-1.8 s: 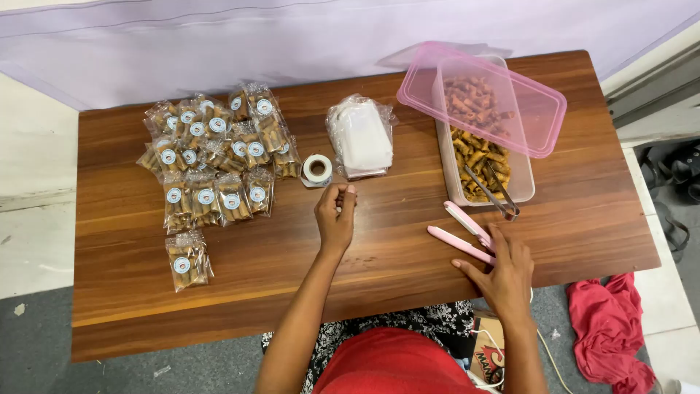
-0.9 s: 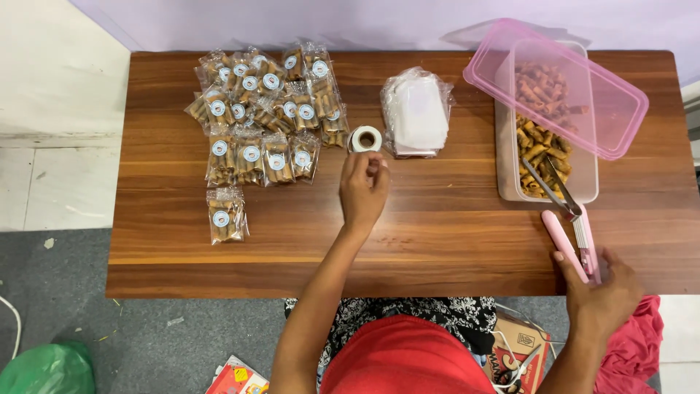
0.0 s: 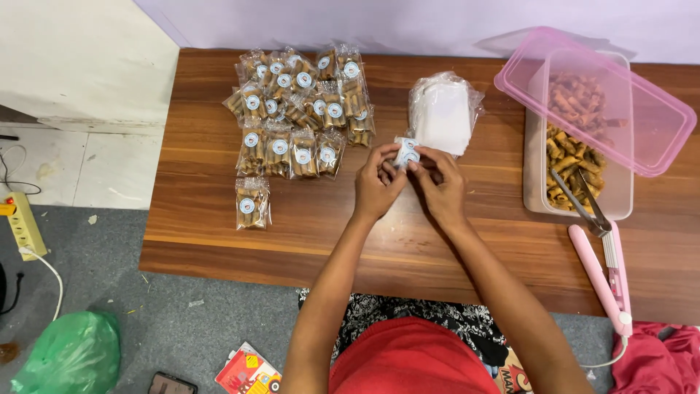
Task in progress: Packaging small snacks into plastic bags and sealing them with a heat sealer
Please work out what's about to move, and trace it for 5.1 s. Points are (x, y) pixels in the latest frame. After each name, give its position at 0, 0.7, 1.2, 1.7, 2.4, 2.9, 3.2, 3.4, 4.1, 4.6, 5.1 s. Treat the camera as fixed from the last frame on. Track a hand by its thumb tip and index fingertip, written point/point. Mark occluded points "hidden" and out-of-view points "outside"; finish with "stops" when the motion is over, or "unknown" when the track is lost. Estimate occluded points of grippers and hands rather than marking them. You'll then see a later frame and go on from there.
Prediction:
roll of label stickers: (406, 153) (399, 159) (399, 160) (385, 147) (385, 150) (396, 151) (397, 150) (395, 149) (397, 151) (394, 153) (393, 146)
round label sticker: hidden hidden hidden (400, 178) (427, 161) (413, 167) (412, 168) (408, 171) (401, 172) (400, 170) hidden
left hand: (402, 172)/(396, 147) (399, 163)/(386, 152) (398, 164)/(388, 153) (390, 158)/(375, 151) (394, 162)/(394, 153) (403, 168)/(400, 156) (391, 174)/(398, 154) (390, 167)/(395, 156) (399, 168)/(400, 164) (396, 170)/(398, 166) (394, 171)/(399, 158)
right hand: (411, 163)/(417, 148) (406, 173)/(408, 157) (406, 176)/(408, 169) (406, 180)/(408, 178) (431, 160)/(436, 157) (418, 167)/(423, 160) (415, 169)/(422, 161) (411, 172)/(417, 164) (406, 171)/(410, 165) (406, 170)/(406, 160) (409, 172)/(415, 160)

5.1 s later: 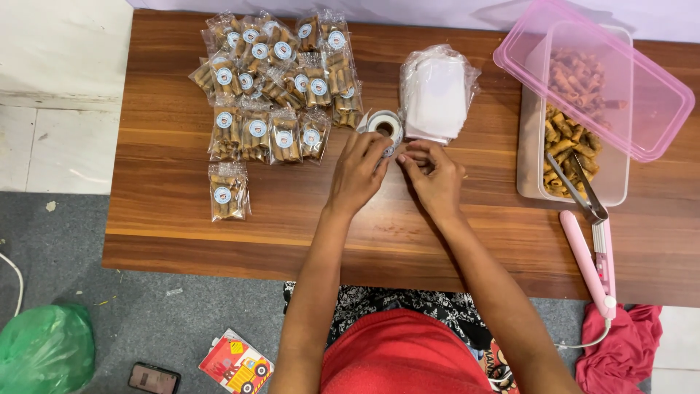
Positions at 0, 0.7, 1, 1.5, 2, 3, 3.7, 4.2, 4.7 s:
roll of label stickers: (384, 128) (369, 131) stops
small clear plastic bag: hidden hidden hidden (450, 102) (445, 177) (459, 197) (472, 188) (464, 180) (455, 182)
left hand: (386, 157)/(392, 143) (388, 152)/(380, 130) (433, 139)/(438, 121) (445, 145)/(451, 127) (452, 160)/(452, 152) (457, 195)/(462, 200) (475, 195)/(482, 177) (471, 187)/(467, 182) (464, 180)/(458, 180)
right hand: (402, 158)/(408, 145) (404, 155)/(409, 147) (460, 111)/(468, 115) (476, 118)/(476, 118) (459, 188)/(460, 180) (467, 190)/(464, 196) (484, 189)/(495, 179) (468, 186)/(488, 173) (471, 184)/(498, 180)

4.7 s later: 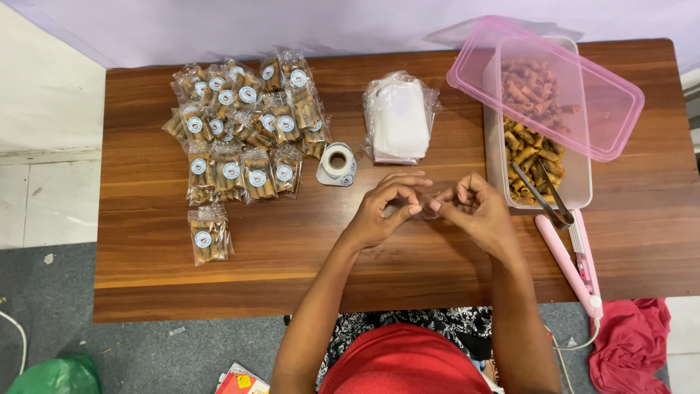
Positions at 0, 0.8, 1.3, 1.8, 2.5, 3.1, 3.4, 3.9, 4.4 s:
small clear plastic bag: (418, 206) (422, 207) (431, 207) (447, 212) (508, 210) (499, 203) (478, 201) (470, 197) (472, 198)
metal tongs: (546, 195) (546, 195) (546, 195) (546, 195) (571, 192) (563, 195) (573, 187) (583, 188) (603, 204)
left hand: (423, 205)/(418, 205) (427, 208)/(423, 206) (432, 207)/(428, 205) (451, 213)/(447, 213) (512, 212)/(509, 208) (503, 203)/(500, 201) (484, 201)/(478, 200) (476, 200)/(471, 198) (474, 198)/(471, 198)
right hand: (437, 205)/(461, 199) (478, 386)/(493, 371) unknown

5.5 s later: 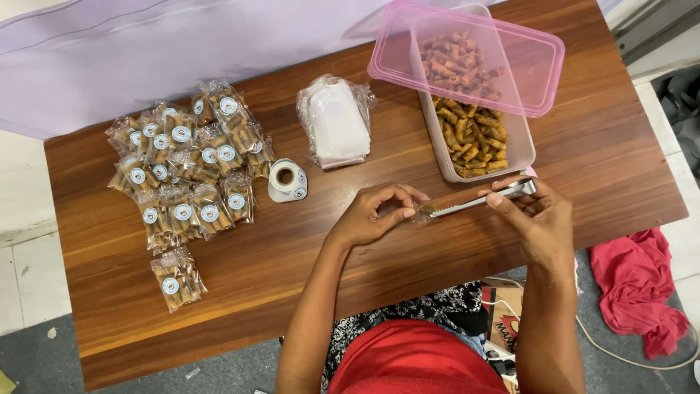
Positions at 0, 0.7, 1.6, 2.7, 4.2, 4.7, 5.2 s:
small clear plastic bag: (410, 211) (396, 208) (387, 192) (395, 180) (379, 178) (372, 179) (377, 175)
metal tongs: (483, 200) (465, 214) (440, 196) (439, 187) (482, 191) (490, 151) (490, 151)
small fried snack roll: (425, 211) (413, 207) (385, 198) (379, 182) (366, 179) (363, 181) (368, 175)
left hand: (417, 212)/(413, 210) (406, 212)/(406, 195) (395, 198)/(374, 151) (370, 172)/(379, 163) (357, 170)/(368, 162) (349, 169)/(359, 160) (352, 167)/(364, 157)
right hand: (488, 196)/(497, 184) (461, 224)/(474, 210) (449, 194)/(457, 185) (450, 187)/(463, 182) (487, 199)/(507, 190) (522, 229)/(575, 223) unknown

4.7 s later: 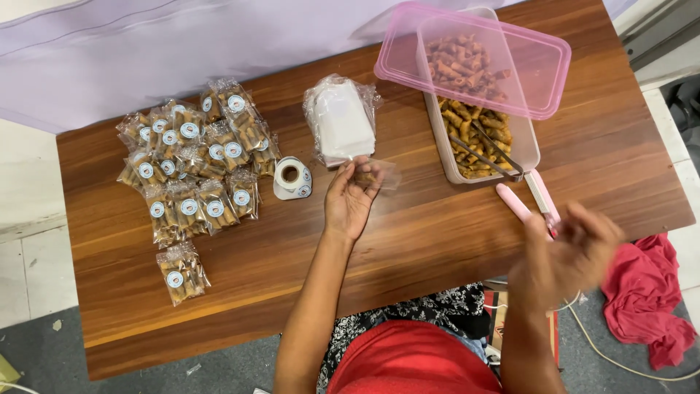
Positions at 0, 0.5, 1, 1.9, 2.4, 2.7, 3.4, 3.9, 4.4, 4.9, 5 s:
metal tongs: (489, 151) (489, 151) (489, 151) (520, 152) (533, 143) (525, 144) (527, 145) (535, 135) (525, 135) (526, 153) (530, 152)
small fried snack roll: hidden hidden hidden hidden hidden hidden hidden hidden (478, 124) (476, 150) (479, 149)

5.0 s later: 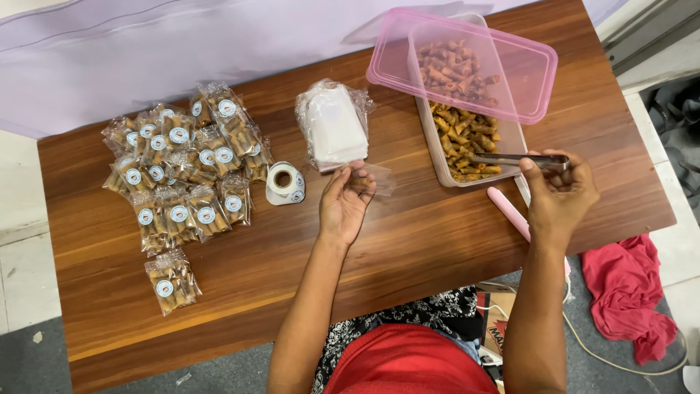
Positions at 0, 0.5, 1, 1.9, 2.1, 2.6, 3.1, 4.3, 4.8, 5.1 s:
metal tongs: (521, 160) (470, 182) (452, 179) (437, 178) (418, 182) (413, 187) (488, 179) (529, 157) (508, 153) (511, 150)
small fried snack roll: (471, 156) (410, 182) (404, 182) (382, 176) (369, 177) stops
right hand: (525, 159)/(551, 153) (481, 183)/(504, 169) (461, 177)/(484, 163) (447, 181)/(469, 171) (427, 183)/(448, 172) (424, 186)/(442, 173) (492, 183)/(523, 171) (518, 154)/(546, 154) (510, 155)/(538, 146) (510, 149)/(535, 138)

